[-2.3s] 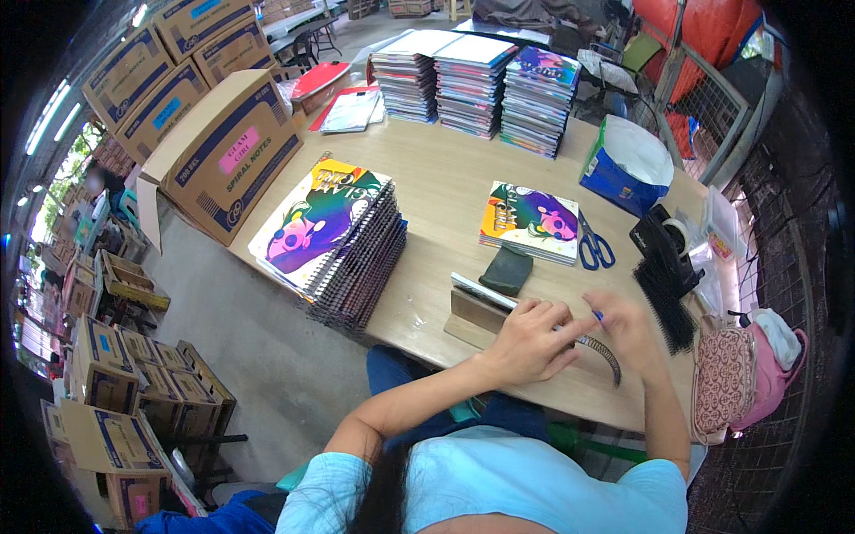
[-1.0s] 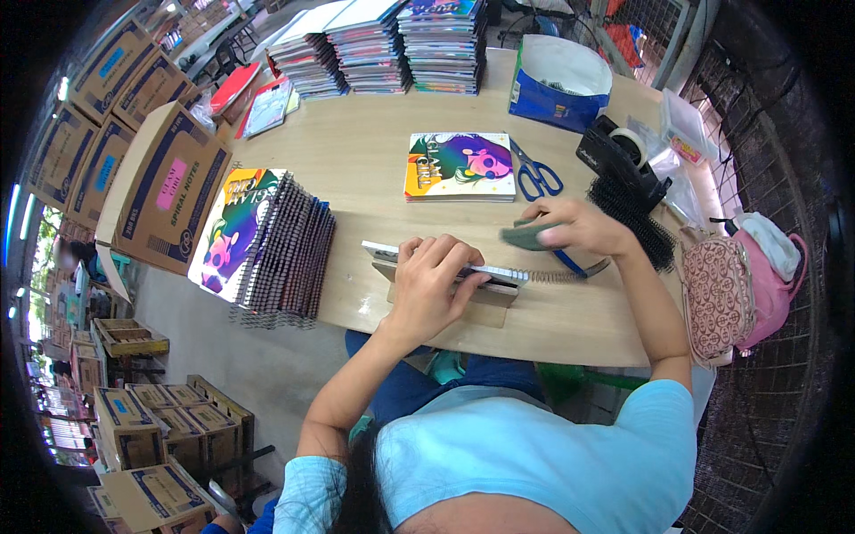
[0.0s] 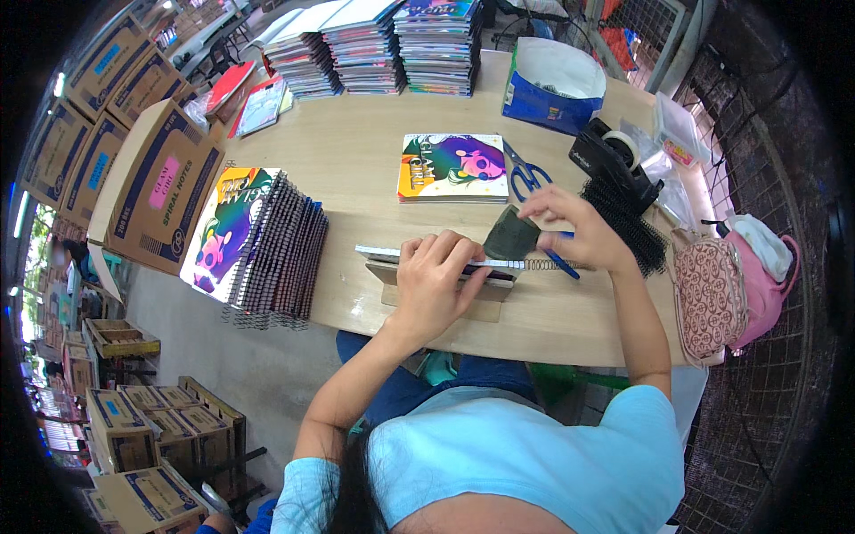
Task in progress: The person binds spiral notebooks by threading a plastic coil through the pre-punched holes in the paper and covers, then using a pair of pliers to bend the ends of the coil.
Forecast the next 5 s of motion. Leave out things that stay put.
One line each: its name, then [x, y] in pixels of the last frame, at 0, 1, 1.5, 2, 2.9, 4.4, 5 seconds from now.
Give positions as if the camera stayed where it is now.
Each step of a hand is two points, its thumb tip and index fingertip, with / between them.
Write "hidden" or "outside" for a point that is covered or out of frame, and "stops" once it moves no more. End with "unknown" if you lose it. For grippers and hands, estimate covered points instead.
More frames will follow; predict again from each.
dark green rubber pad: [510, 234] [510, 234] [524, 249] [500, 236] [498, 235] [495, 213] [466, 211]
Glam Girl notebook: [438, 262] [437, 262] [438, 261] [445, 262] [457, 263] stops
black spiral coil: [548, 264] [540, 274] [568, 266] [550, 277] [535, 263] [511, 257] [494, 255]
left hand: [483, 272]/[476, 259] [499, 270]/[483, 260] [486, 272]/[472, 258] [474, 270]/[451, 238] [458, 259]/[415, 246] [429, 252]/[401, 239] [406, 248]/[390, 234]
right hand: [532, 247]/[524, 221] [526, 248]/[530, 209] [523, 240]/[501, 246] [500, 239]/[495, 244] [496, 226]/[493, 226] [488, 206]/[482, 227] [450, 210]/[445, 219]

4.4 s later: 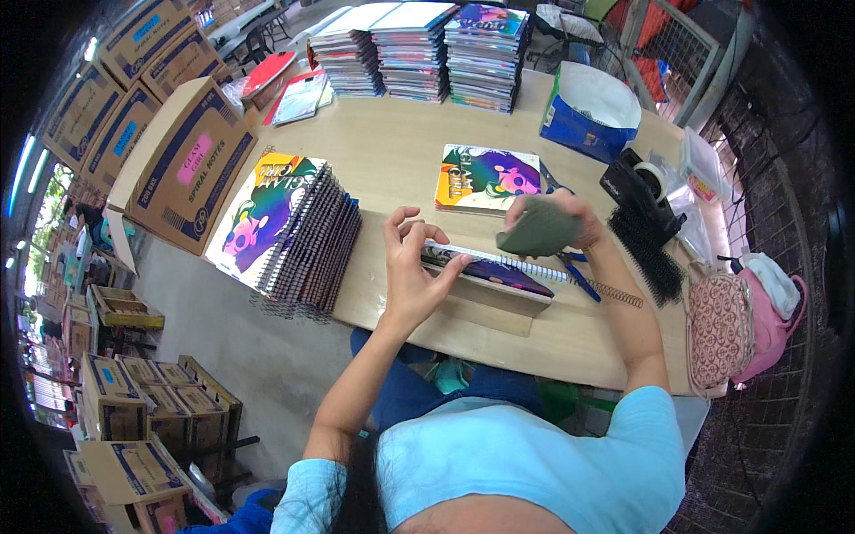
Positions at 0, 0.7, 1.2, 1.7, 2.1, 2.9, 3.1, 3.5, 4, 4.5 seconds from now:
dark green rubber pad: [538, 230] [510, 225] [483, 227] [468, 218] [477, 224] [450, 233] stops
black spiral coil: [548, 274] [534, 271] [523, 267] [515, 266] [515, 265] [500, 261] [492, 257] [501, 260] stops
left hand: [468, 260]/[444, 244] [445, 254]/[432, 238] [429, 250]/[419, 235] [433, 253]/[410, 216] [429, 254]/[406, 215] [426, 251]/[419, 232] stops
right hand: [532, 223]/[521, 242] [493, 222]/[485, 230] [473, 226]/[464, 231] [476, 189]/[458, 213] [460, 221]/[458, 224] [588, 254]/[591, 245] [456, 266]/[462, 246] [445, 252]/[448, 235] [438, 255]/[441, 238] [437, 256]/[439, 239]

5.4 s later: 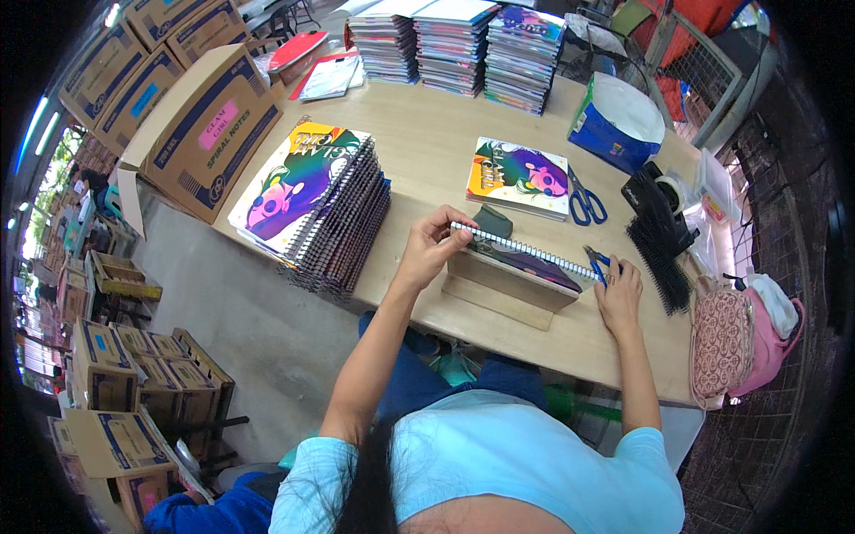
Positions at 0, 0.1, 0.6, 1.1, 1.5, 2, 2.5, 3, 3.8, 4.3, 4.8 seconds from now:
blue-handled pliers: [600, 263] [607, 259] [592, 235] [565, 196] [598, 261] [614, 265] stops
Glam Girl notebook: [524, 260] [524, 260] [524, 262] [527, 259] [450, 183] [297, 180] stops
Glam Girl notebook: [518, 175] [518, 175] [518, 175] [518, 175] [518, 175] [518, 175] [517, 175] [532, 139] [464, 203] [536, 250] [519, 259]
black spiral coil: [532, 251] [532, 251] [538, 253] [543, 251] [464, 105] [330, 193] stops
slotted wooden stand: [508, 288] [508, 288] [508, 288] [508, 288] [508, 288] [501, 281] [521, 271] [525, 281] stops
left hand: [472, 232]/[473, 226] [471, 231]/[472, 227] [475, 234]/[469, 232] [489, 237]/[482, 213] [383, 155]/[395, 129] [256, 162]/[246, 147] [478, 176]/[460, 176] [466, 142]/[462, 136] [417, 214]/[413, 189] [472, 253]/[459, 213] [524, 291]/[512, 234]
right hand: [600, 281]/[614, 258] [607, 269]/[619, 252] [499, 209]/[477, 199] [561, 213]/[558, 194] [602, 277]/[614, 257] [544, 294]/[555, 259] [553, 292]/[563, 261] [582, 226]/[614, 195] [521, 229]/[524, 207] [579, 279]/[581, 255] [641, 258]/[647, 251]

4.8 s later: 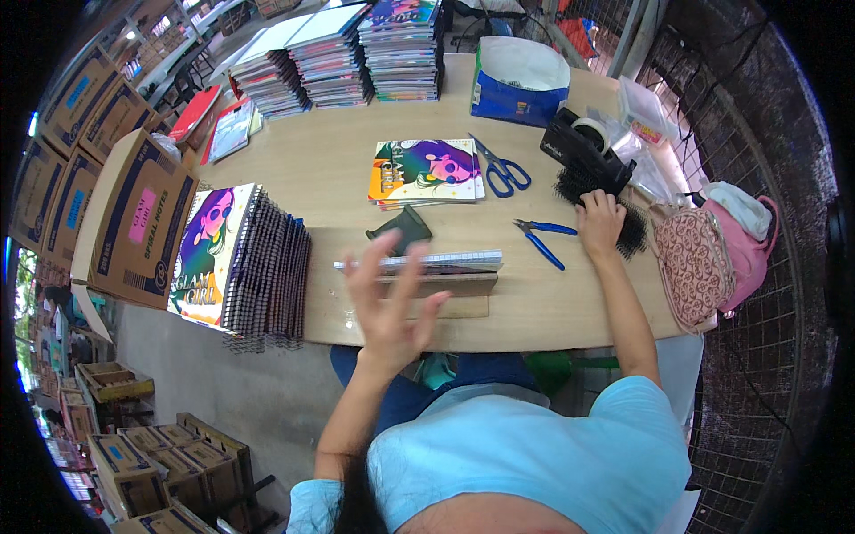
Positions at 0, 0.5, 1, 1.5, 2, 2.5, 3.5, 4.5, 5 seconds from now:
dark green rubber pad: [405, 230] [405, 230] [405, 230] [405, 230] [405, 230] [405, 230] [405, 230] [520, 222] [469, 240]
Glam Girl notebook: [427, 264] [420, 267] [417, 266] [416, 267] [418, 279] [418, 272] [417, 274] [419, 268] [421, 265]
black spiral coil: [597, 214] [584, 207] [542, 243] [531, 251] [529, 272] [530, 269] [519, 270] [549, 275] [526, 261]
left hand: [446, 293]/[409, 244] [500, 262]/[495, 236] [473, 265]/[477, 249] [478, 266]/[473, 258] [476, 295]/[481, 286] [480, 278]/[477, 270] [490, 283]/[492, 267] [461, 272]/[452, 260] [449, 269]/[434, 236]
right hand: [580, 208]/[584, 200] [583, 203]/[569, 183] [523, 249]/[512, 234] [513, 257]/[504, 247] [515, 284]/[508, 275] [517, 279]/[509, 268] [509, 258]/[500, 226] [521, 246]/[491, 242] [485, 246]/[468, 238]

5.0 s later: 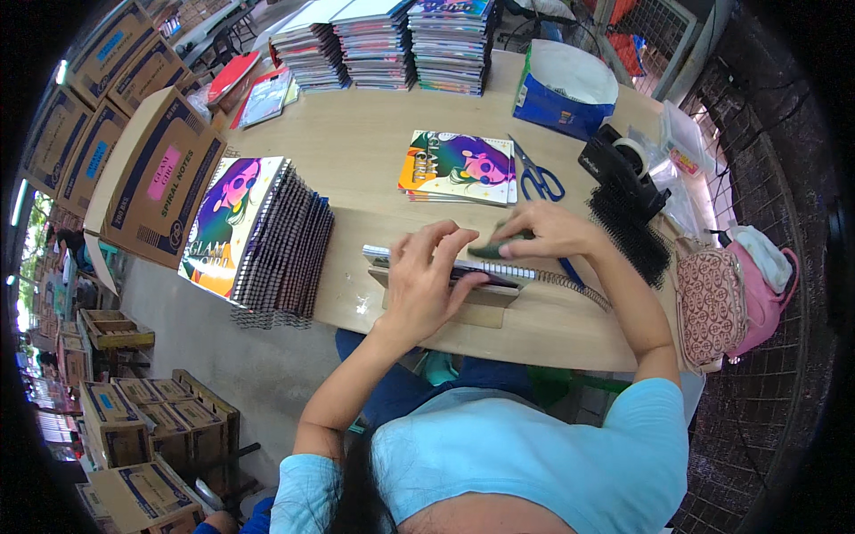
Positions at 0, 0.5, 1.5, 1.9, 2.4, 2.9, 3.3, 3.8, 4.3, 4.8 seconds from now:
dark green rubber pad: [497, 247] [503, 232] [447, 240] [422, 245] [427, 234] stops
blue-handled pliers: [569, 268] [569, 268] [569, 268] [569, 268] [569, 268] [507, 213] [332, 212] [334, 245] [396, 262] [549, 256]
Glam Girl notebook: [446, 267] [459, 276] [472, 273] [472, 273] [469, 277] [471, 274] [471, 275] [471, 273] [472, 272] [327, 251]
black spiral coil: [550, 278] [533, 279] [494, 267] [485, 268] [481, 272] [483, 266] [482, 272] [479, 267] [477, 260] [316, 246]
left hand: [474, 275]/[464, 239] [441, 271]/[420, 256] [416, 268]/[400, 251] [418, 271]/[384, 228] [410, 270]/[400, 256] [416, 261]/[408, 240] [417, 260]/[396, 220] [419, 257]/[396, 213] [424, 259]/[395, 213] [222, 128]/[243, 118]
right hand: [512, 256]/[496, 245] [501, 248]/[478, 239] [467, 243]/[453, 232] [442, 235]/[433, 235] [500, 243]/[506, 222] [520, 221]/[520, 188] [418, 238]/[405, 232] [430, 232]/[425, 225] [443, 254]/[454, 239] [553, 258]/[560, 238]

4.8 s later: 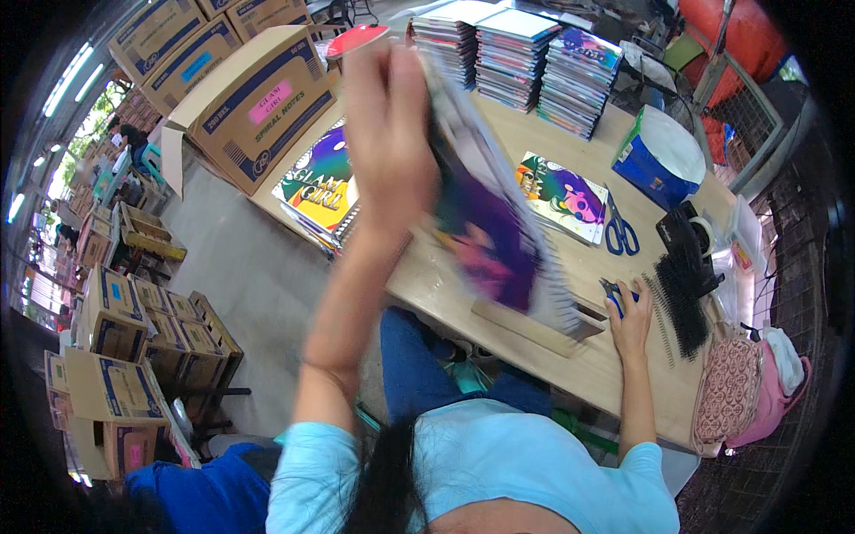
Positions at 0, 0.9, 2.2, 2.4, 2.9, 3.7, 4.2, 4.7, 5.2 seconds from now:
Glam Girl notebook: [488, 214] [339, 171] stops
Glam Girl notebook: [564, 196] [550, 189] [552, 272] [527, 278] [528, 278] [522, 282] [521, 280] [521, 282] [515, 284]
black spiral coil: [514, 200] [375, 187] stops
black spiral coil: hidden hidden hidden hidden [662, 284] [640, 314] [632, 317] [624, 324] [624, 324]
slotted wooden stand: [534, 324] [534, 298] [542, 304] stops
left hand: [428, 69]/[434, 72] [510, 181]/[492, 173] [497, 280]/[489, 240] [494, 277]/[471, 233] [590, 304]/[602, 287] [587, 310]/[596, 301] [591, 305]/[597, 299] [592, 321]/[601, 304] [593, 324]/[592, 305]
right hand: [612, 301]/[622, 285] [576, 318]/[592, 281] [597, 300]/[609, 277] [596, 311]/[600, 286] [656, 280]/[658, 276] [612, 310]/[608, 300] [608, 312]/[610, 304] [607, 299]/[615, 252] [532, 270]/[524, 245]

